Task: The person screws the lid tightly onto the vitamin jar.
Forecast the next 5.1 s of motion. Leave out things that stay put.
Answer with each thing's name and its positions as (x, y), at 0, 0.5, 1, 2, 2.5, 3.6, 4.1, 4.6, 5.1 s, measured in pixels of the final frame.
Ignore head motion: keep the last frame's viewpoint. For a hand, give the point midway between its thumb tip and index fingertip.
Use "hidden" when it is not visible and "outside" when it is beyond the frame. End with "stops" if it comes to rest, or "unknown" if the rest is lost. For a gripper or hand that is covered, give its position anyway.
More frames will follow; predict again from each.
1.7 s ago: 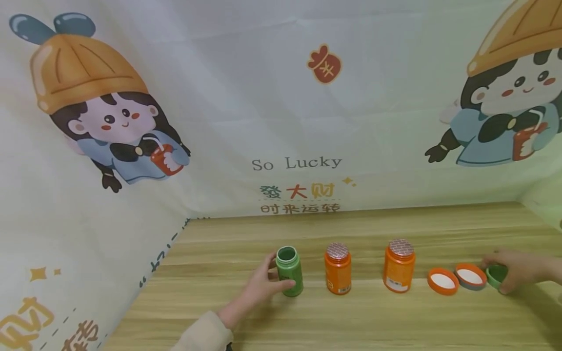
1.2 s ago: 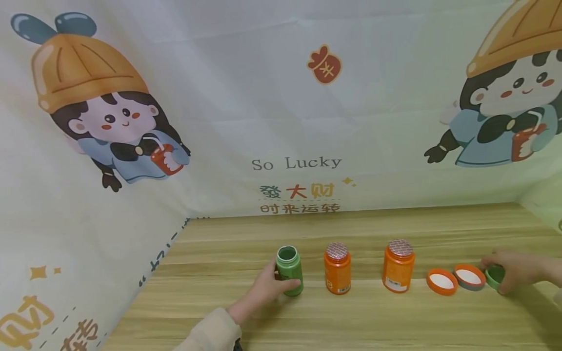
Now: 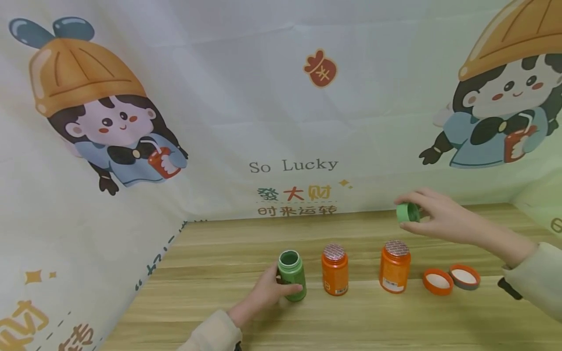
green jar lid: (407, 214) (340, 219) (291, 247) (290, 257) stops
right hand: (383, 214) (323, 220) (286, 249) (274, 252) (278, 262) (286, 256) (281, 257) (284, 258) (278, 251)

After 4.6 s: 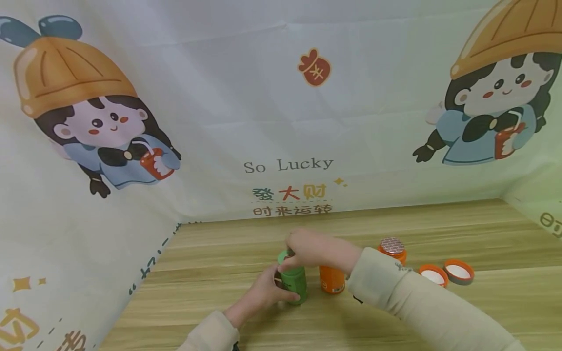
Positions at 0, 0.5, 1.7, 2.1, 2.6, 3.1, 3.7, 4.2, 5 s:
right hand: (280, 258) (274, 251) (276, 259) (278, 259) (277, 255) (272, 246) (282, 256) (282, 260) (278, 258)

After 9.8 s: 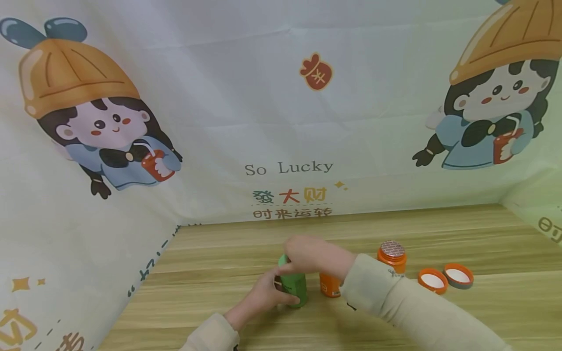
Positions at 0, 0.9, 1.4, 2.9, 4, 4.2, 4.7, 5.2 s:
smaller orange vitamin jar: (330, 282) (330, 282) (330, 282) (330, 282) (330, 282) (330, 282) (330, 282) (336, 269)
left hand: (289, 278) (288, 277) (288, 279) (289, 279) (283, 262) (280, 249) (322, 247) (321, 248)
right hand: (279, 262) (274, 251) (283, 260) (277, 260) (404, 233) (424, 246) (434, 263) (419, 268)

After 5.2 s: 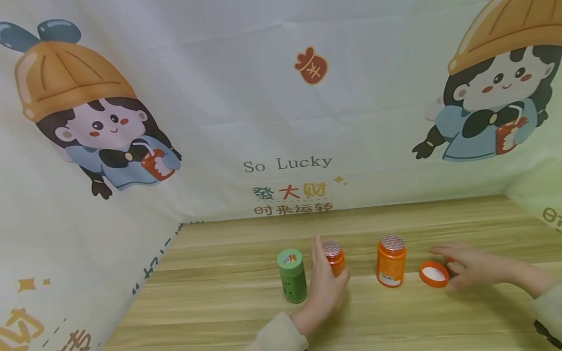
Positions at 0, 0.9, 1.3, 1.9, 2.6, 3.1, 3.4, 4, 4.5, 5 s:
smaller orange vitamin jar: (334, 264) (334, 269) (340, 277) (348, 290) stops
orange jar lid: (434, 274) (432, 274) (431, 275) (430, 274) (411, 226) (375, 253) (372, 261) (369, 259) (352, 272) (351, 273)
left hand: (321, 244) (326, 262) (333, 269) (340, 284) stops
right hand: (420, 262) (405, 269) (409, 268) (409, 270) (386, 226) (355, 246) (353, 254) (344, 253) (336, 269) (337, 269)

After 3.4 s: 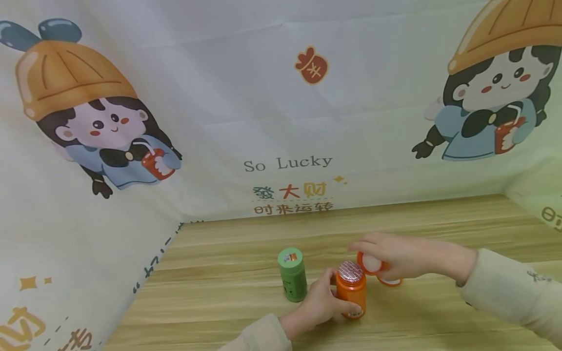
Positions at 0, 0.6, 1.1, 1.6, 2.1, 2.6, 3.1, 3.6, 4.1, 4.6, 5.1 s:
orange jar lid: (372, 260) (369, 257) (353, 271) stops
right hand: (353, 253) (344, 252) (337, 268) (337, 268) (337, 268) (335, 266) (334, 266) (331, 261) (330, 261) (336, 263) (338, 268)

